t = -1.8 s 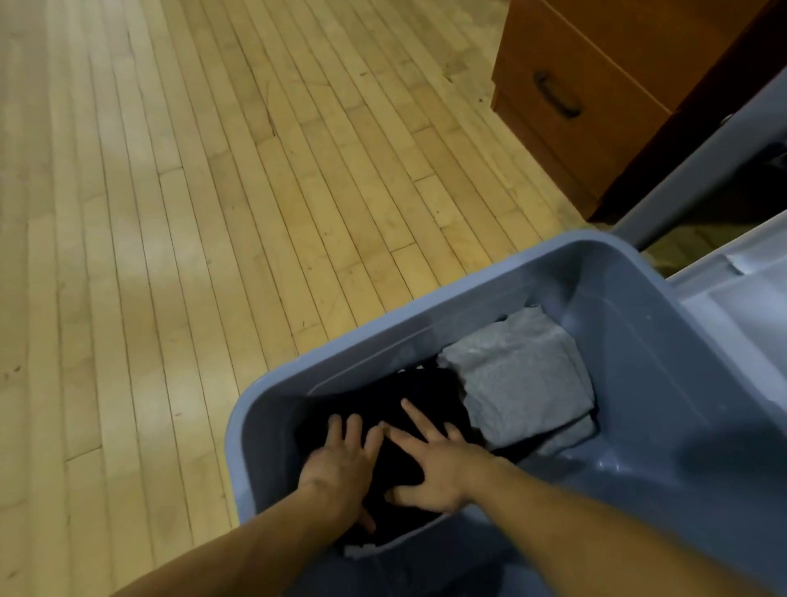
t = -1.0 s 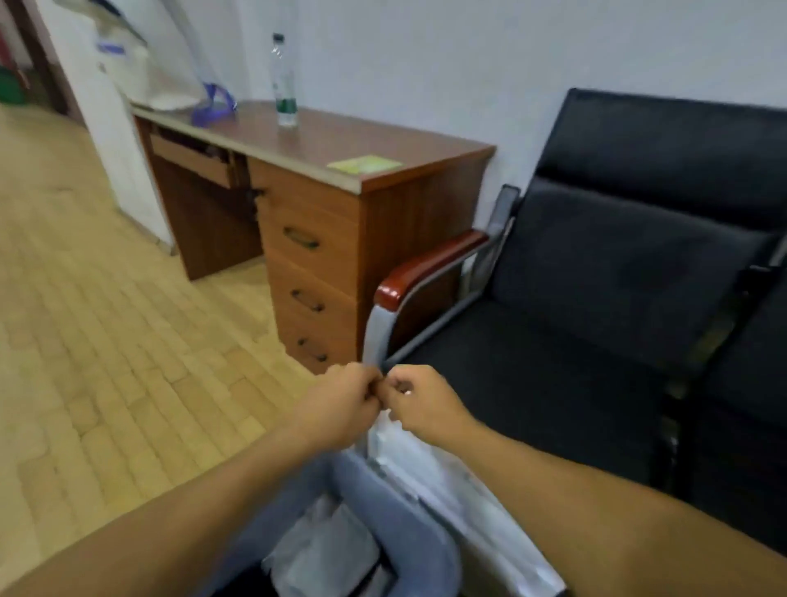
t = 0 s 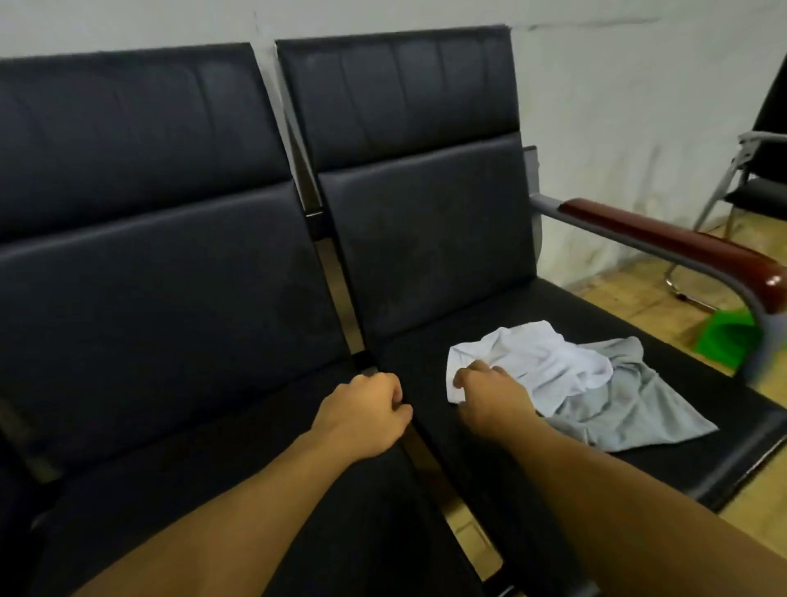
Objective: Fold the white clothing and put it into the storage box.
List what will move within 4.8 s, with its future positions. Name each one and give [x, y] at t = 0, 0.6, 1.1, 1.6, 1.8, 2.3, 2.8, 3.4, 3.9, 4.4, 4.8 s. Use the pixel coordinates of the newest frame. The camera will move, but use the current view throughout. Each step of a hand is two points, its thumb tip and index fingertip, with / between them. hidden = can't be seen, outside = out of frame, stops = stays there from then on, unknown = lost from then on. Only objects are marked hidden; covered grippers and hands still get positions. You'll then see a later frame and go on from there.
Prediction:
white shirt: [535, 361] [454, 368] hidden hidden hidden outside outside outside outside [222, 588] [207, 584]
left hand: [412, 404]/[403, 404] [352, 341]/[351, 335] outside outside outside outside outside outside outside [85, 580]/[31, 589] [43, 561]/[54, 529]
right hand: [461, 403]/[457, 379] [408, 277]/[409, 277] [100, 110]/[112, 141] outside outside [152, 246]/[144, 219] [204, 362]/[215, 375] [231, 83]/[249, 141] outside [296, 476]/[334, 436] [285, 460]/[270, 443]

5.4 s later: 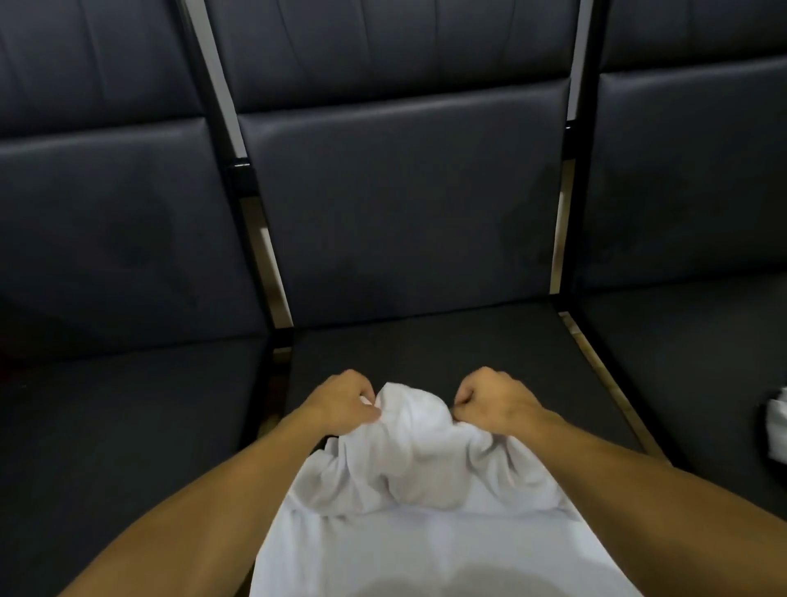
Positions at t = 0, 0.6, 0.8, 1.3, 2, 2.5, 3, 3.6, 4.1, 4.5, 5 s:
white shirt: [428, 511] [439, 531] [433, 540] [440, 540] [451, 490] [435, 489] [472, 497] [491, 458] [482, 451] [484, 488] [483, 510]
left hand: [381, 409]/[375, 407] [364, 493]/[364, 460] [387, 476]/[379, 457] [419, 418]/[424, 420] [321, 287]/[320, 266] [344, 455]/[309, 414] [466, 444]/[484, 415] [405, 449]/[400, 428] [363, 492]/[377, 476] [310, 485]/[312, 469] [353, 403]/[351, 389]
right hand: [451, 411]/[456, 405] [464, 431]/[486, 451] [437, 470]/[457, 463] [446, 429]/[440, 401] [554, 317]/[545, 296] [494, 475]/[485, 422] [510, 429]/[493, 471] [539, 463]/[540, 471] [548, 477]/[526, 499] [493, 542]/[476, 538] [490, 530]/[472, 470]

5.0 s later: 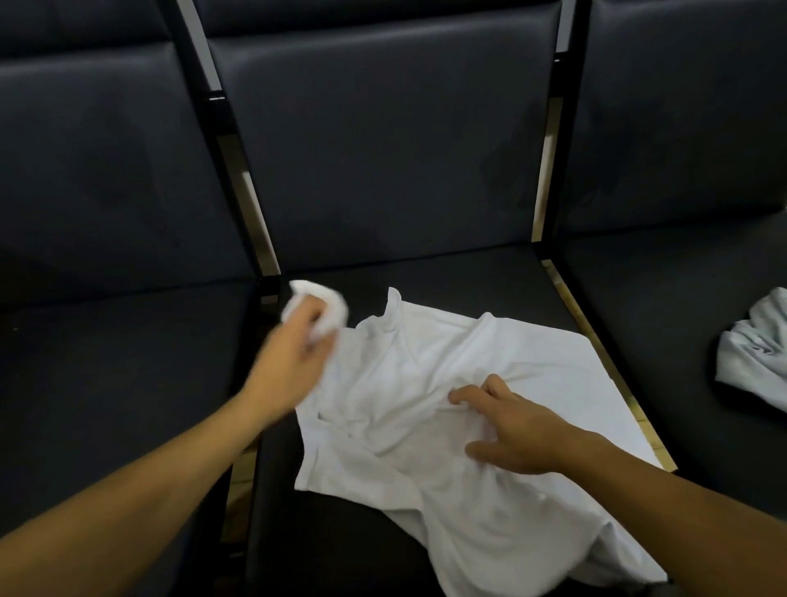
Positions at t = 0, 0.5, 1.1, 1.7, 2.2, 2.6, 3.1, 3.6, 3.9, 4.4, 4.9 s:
white shirt: [455, 425] [471, 425] [470, 422] [454, 392] [454, 389] [446, 405] [445, 383] [451, 369] [451, 371] [456, 364] [443, 358]
left hand: [336, 334]/[335, 320] [373, 435]/[367, 399] [320, 413]/[332, 402] [331, 482]/[353, 444] [327, 410]/[342, 421] [345, 389]/[357, 397] [337, 337]/[346, 342] [411, 370]/[394, 329] [403, 407]/[392, 345] [477, 434]/[456, 357] [475, 435]/[448, 351]
right hand: [461, 443]/[448, 395] [457, 432]/[457, 380] [503, 502]/[517, 474] [448, 498]/[447, 441] [484, 421]/[475, 422] [527, 387]/[508, 370] [597, 324]/[573, 327] [513, 366]/[498, 341] [529, 382]/[510, 345] [561, 373]/[604, 360] [567, 345]/[576, 318]

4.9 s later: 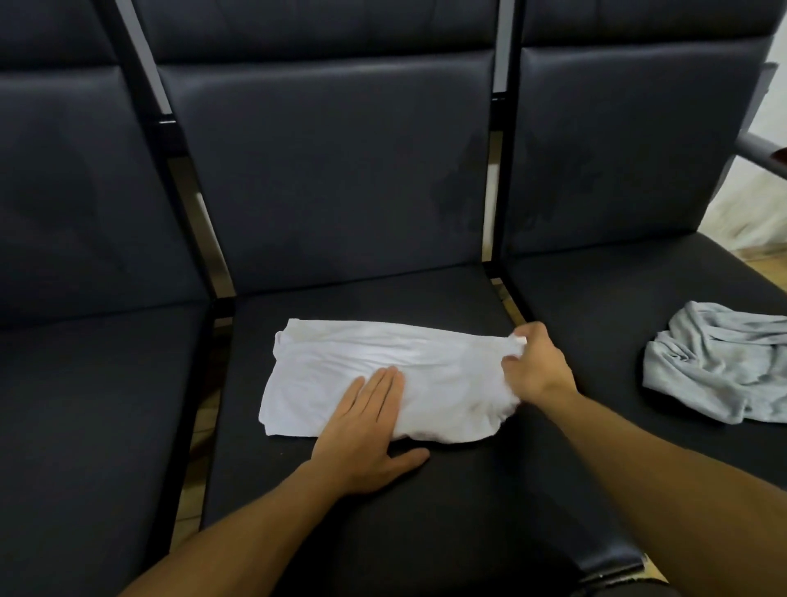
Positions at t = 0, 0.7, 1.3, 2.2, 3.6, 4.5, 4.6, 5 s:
white shirt: [396, 375] [334, 371] [351, 362] [436, 272] hidden outside outside outside
left hand: [427, 450]/[400, 369] [408, 452]/[377, 449] [362, 376]/[330, 330] [424, 281]/[433, 237] unknown
right hand: [509, 358]/[517, 332] [376, 364]/[355, 350] [381, 364]/[379, 314] [452, 275]/[456, 234] unknown

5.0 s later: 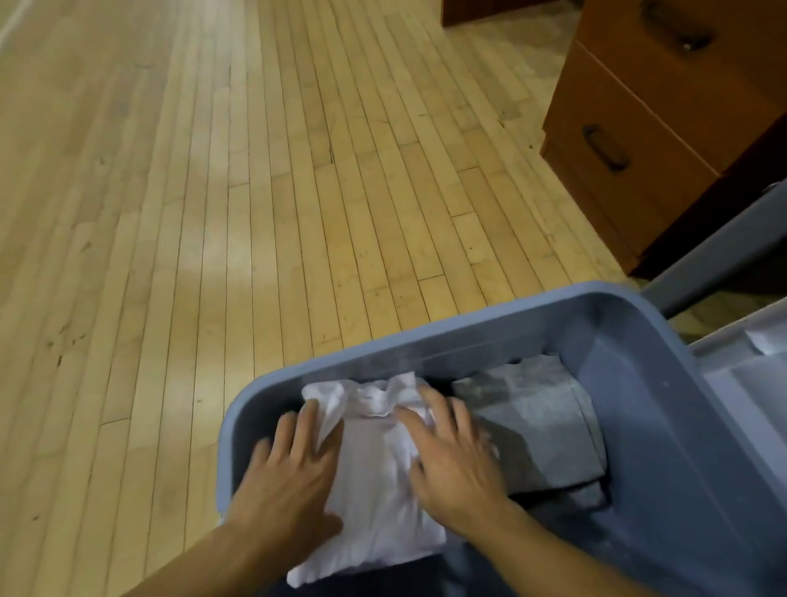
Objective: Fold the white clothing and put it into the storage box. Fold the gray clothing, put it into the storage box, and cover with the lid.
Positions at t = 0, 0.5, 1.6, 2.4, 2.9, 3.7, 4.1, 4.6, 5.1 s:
left hand: [343, 565]/[331, 434] [346, 535]/[343, 412] unknown
right hand: [411, 455]/[393, 401] [390, 513]/[393, 401] unknown

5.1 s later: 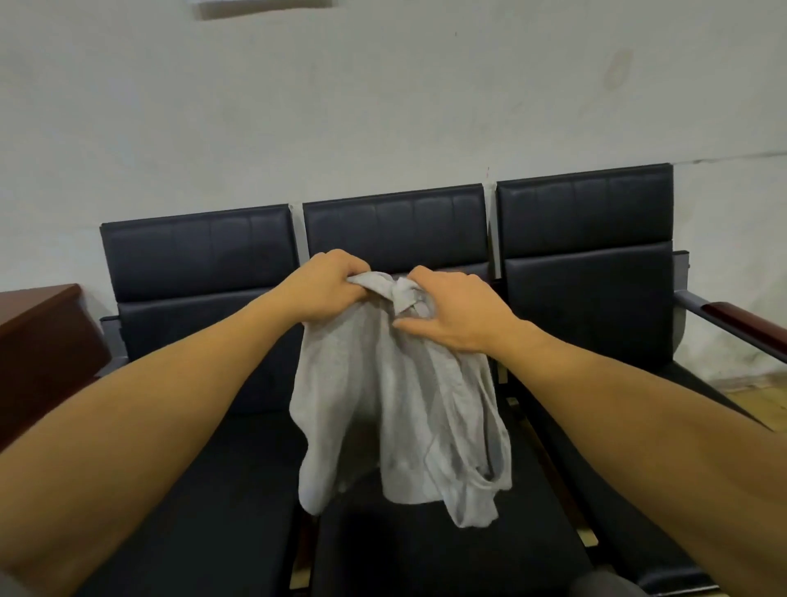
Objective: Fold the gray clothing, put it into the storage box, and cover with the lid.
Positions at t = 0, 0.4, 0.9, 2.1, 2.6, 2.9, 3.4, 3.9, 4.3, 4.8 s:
gray shirt: [400, 394] [388, 356] [420, 354] [402, 396] [396, 412] [418, 424] [422, 421] [423, 417] [426, 434] [404, 461]
left hand: [369, 284]/[359, 301] [338, 268]/[330, 285] [353, 303]/[337, 318] [368, 292]/[370, 307] [339, 356]/[343, 351] [381, 325]/[379, 327] [400, 346]/[399, 347] [349, 326]/[350, 338] [279, 347]/[293, 349] [383, 340]/[393, 343]
right hand: [395, 319]/[411, 293] [489, 297]/[481, 295] [502, 226]/[498, 248] [377, 325]/[374, 286] [442, 281]/[430, 294] [426, 354]/[422, 296] [448, 339]/[432, 348] [471, 328]/[476, 345] [499, 360]/[497, 356] [427, 358]/[410, 360]

